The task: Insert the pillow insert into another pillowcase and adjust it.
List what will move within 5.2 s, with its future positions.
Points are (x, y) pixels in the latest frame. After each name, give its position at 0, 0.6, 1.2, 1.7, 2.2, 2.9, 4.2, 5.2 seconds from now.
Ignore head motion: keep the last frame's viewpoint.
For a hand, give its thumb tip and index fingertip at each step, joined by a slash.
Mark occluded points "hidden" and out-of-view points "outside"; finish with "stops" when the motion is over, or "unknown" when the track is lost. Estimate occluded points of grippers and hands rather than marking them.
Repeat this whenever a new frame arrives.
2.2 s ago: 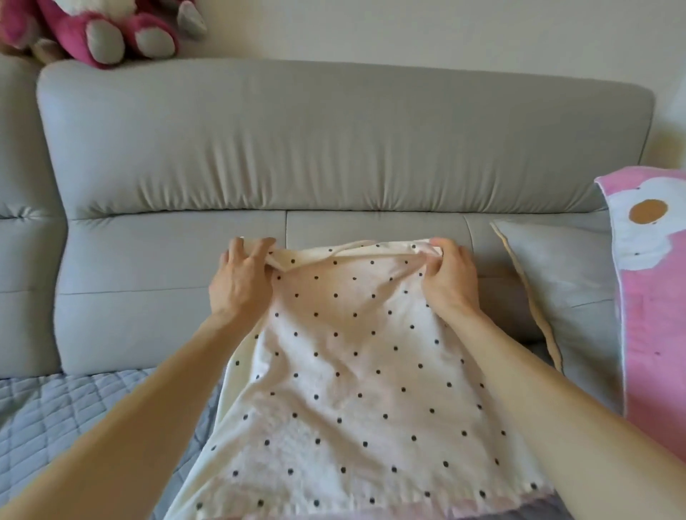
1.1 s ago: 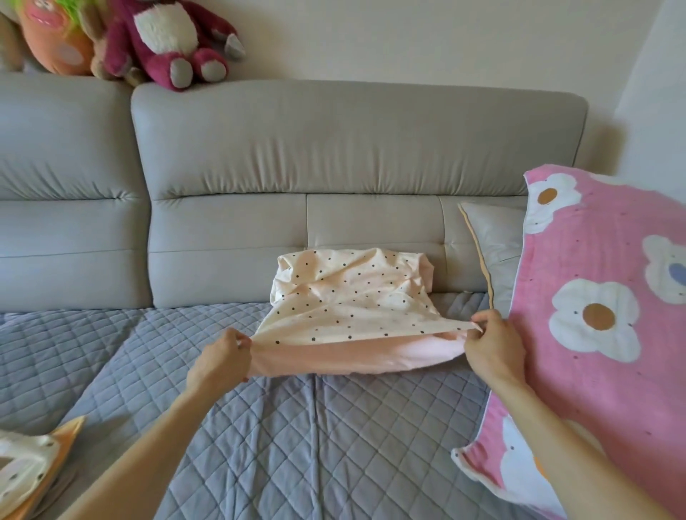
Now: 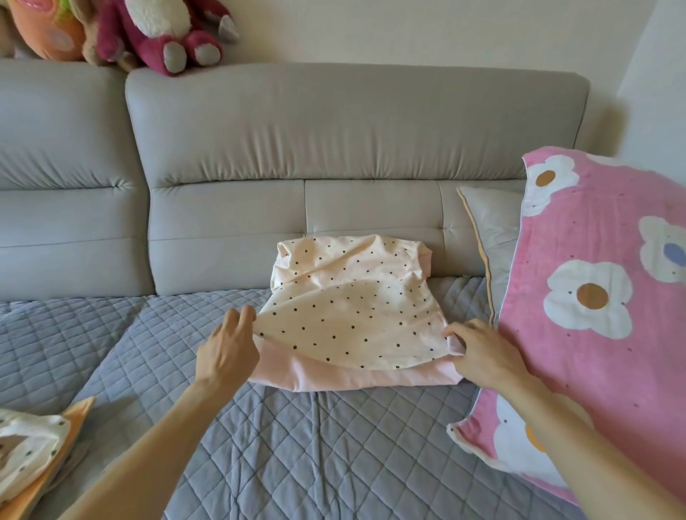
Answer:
cream polka-dot pillowcase: (352, 311) (355, 291) (354, 313) (352, 323) (352, 323) (352, 323) (352, 323) (363, 300)
pink flower-print pillow: (595, 316) (595, 316) (595, 316) (595, 316) (628, 349) outside (390, 489) (381, 453)
left hand: (238, 333)/(250, 319) (229, 309)/(245, 296) (237, 372)/(243, 360) (335, 391)/(334, 352) (415, 402)/(412, 365) (431, 388)/(378, 352) (420, 399)/(393, 382) (449, 362)/(442, 362)
right hand: (455, 358)/(440, 336) (492, 319)/(489, 311) (500, 380)/(484, 367) (518, 360)/(561, 315) (575, 370)/(614, 362) outside (455, 406)/(461, 392) (449, 414)/(453, 400)

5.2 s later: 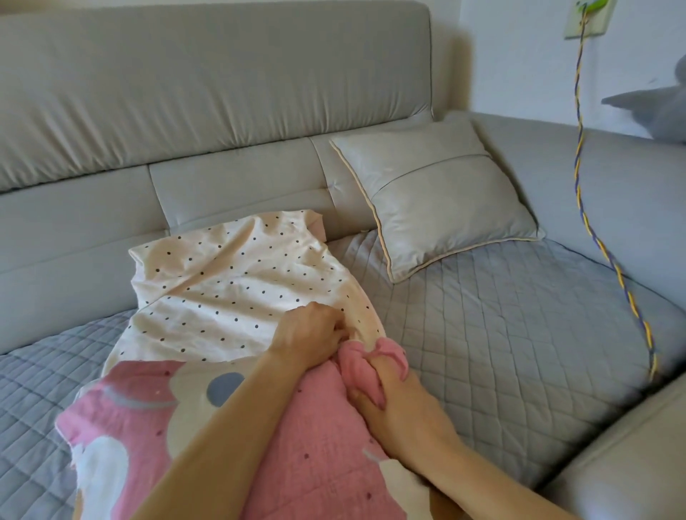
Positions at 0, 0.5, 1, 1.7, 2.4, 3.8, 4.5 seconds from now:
cream polka-dot pillowcase: (238, 287) (239, 289) (239, 292) (237, 290) (221, 267) (201, 317) (162, 342)
pink flower-print pillow: (284, 456) (281, 455) (286, 460) (277, 459) outside hidden hidden
left hand: (348, 325)/(344, 327) (362, 341)/(348, 334) (363, 340)/(351, 338) (335, 312)/(336, 313) (276, 310)/(302, 303) (162, 441)/(166, 435) (157, 485)/(150, 495)
right hand: (347, 384)/(354, 365) (350, 398)/(355, 380) (351, 397)/(359, 377) (352, 390)/(362, 365) (338, 334)/(318, 296) (272, 378)/(301, 325) (226, 381)/(231, 394)

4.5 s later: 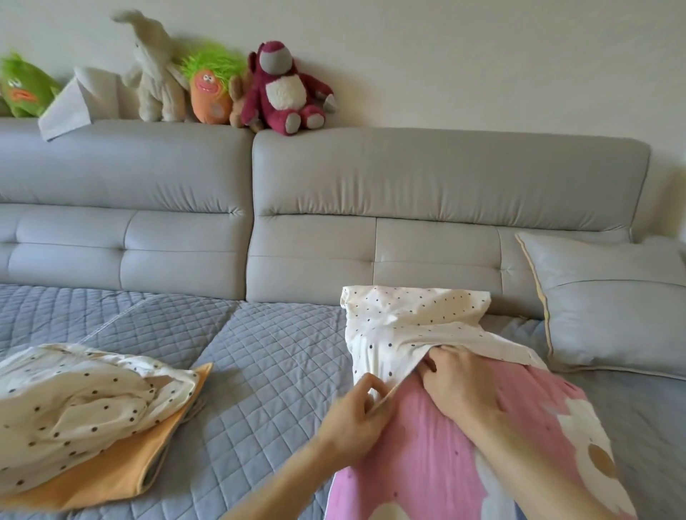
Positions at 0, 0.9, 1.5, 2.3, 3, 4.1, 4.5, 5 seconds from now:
cream polka-dot pillowcase: (413, 325) (430, 332) (457, 298) (460, 350) (433, 317) (494, 329) (483, 318) (486, 315)
pink flower-print pillow: (466, 461) (512, 471) (487, 430) (472, 491) (496, 470) (495, 460) (516, 461) (511, 430)
left hand: (394, 400)/(386, 404) (535, 350)/(552, 340) (625, 354)/(638, 368) (371, 383)/(361, 371) (368, 352)/(373, 343) (430, 343)/(458, 340) (529, 355)/(522, 350) (606, 351)/(610, 362)
right hand: (428, 368)/(431, 377) (556, 426)/(565, 426) (521, 363)/(518, 335) (567, 414)/(588, 421) (488, 368)/(466, 339) (588, 426)/(598, 435) (581, 425)/(584, 426) (554, 391)/(564, 355)

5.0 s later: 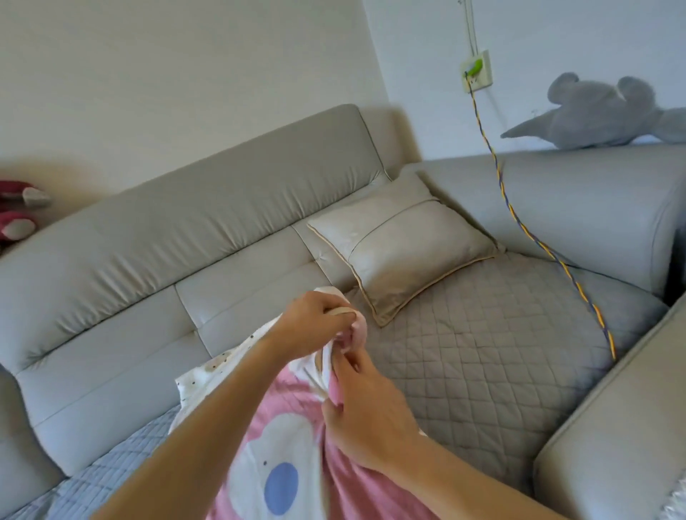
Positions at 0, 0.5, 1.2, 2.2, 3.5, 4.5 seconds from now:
cream polka-dot pillowcase: (236, 362) (265, 368) (230, 399) (224, 426) (237, 395) (124, 380)
pink flower-print pillow: (305, 461) (314, 481) (315, 509) outside outside (380, 410)
left hand: (352, 319)/(358, 326) (208, 436)/(210, 435) (173, 475)/(188, 486) outside (309, 376)/(326, 376) (250, 300)/(257, 292)
right hand: (328, 389)/(324, 346) (360, 371)/(373, 375) outside/(233, 481) (358, 411)/(373, 364) (345, 491)/(397, 398) (266, 336)/(260, 315)

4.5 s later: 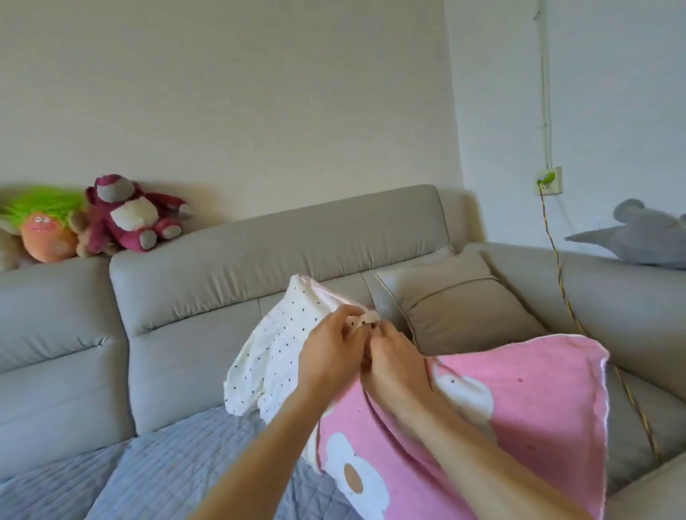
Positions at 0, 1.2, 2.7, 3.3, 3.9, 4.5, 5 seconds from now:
cream polka-dot pillowcase: (279, 348) (351, 381) (368, 386) (352, 385) (421, 337) (406, 364) (384, 376)
pink flower-print pillow: (439, 423) (395, 511) (464, 510) (430, 444) (444, 439) (447, 489) (467, 473)
left hand: (365, 318)/(369, 314) (294, 443)/(303, 453) (481, 388)/(489, 368) (436, 308)/(443, 315) (402, 387)/(407, 361) (350, 441)/(353, 441) (345, 423)/(338, 445)
right hand: (365, 347)/(360, 331) (435, 410)/(452, 391) (471, 464)/(480, 456) (427, 384)/(407, 352) (473, 387)/(488, 380) (462, 446)/(469, 409) (406, 464)/(386, 428)

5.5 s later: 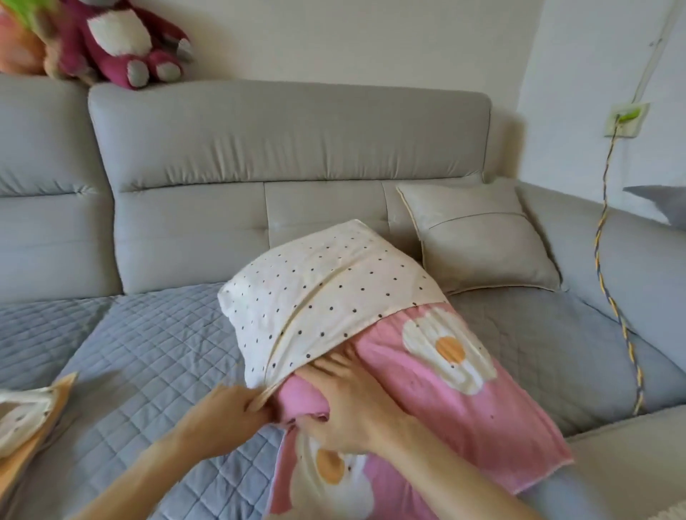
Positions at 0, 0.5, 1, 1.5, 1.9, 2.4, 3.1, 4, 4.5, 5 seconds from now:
cream polka-dot pillowcase: (322, 292) (339, 279) (333, 285) (352, 282) (356, 245) (348, 274) (325, 275) (326, 277) (323, 286) (334, 276)
pink flower-print pillow: (407, 397) (399, 401) (432, 381) (438, 386) (391, 345) (369, 374) (395, 372) (379, 392) (437, 374) (418, 372)
left hand: (277, 407)/(254, 426) (345, 329)/(339, 322) (453, 307)/(449, 301) (474, 296)/(465, 307) (478, 234)/(475, 257) (289, 329)/(288, 326) (280, 328)/(283, 333) (350, 308)/(343, 300) (437, 304)/(439, 295) (439, 287)/(428, 292)
right hand: (308, 416)/(289, 370) (452, 350)/(469, 349) (451, 360)/(457, 356) (464, 341)/(455, 329) (414, 271)/(411, 255) (459, 333)/(462, 329) (319, 372)/(321, 339) (452, 339)/(469, 347) (474, 345)/(471, 365) (451, 360)/(449, 338)

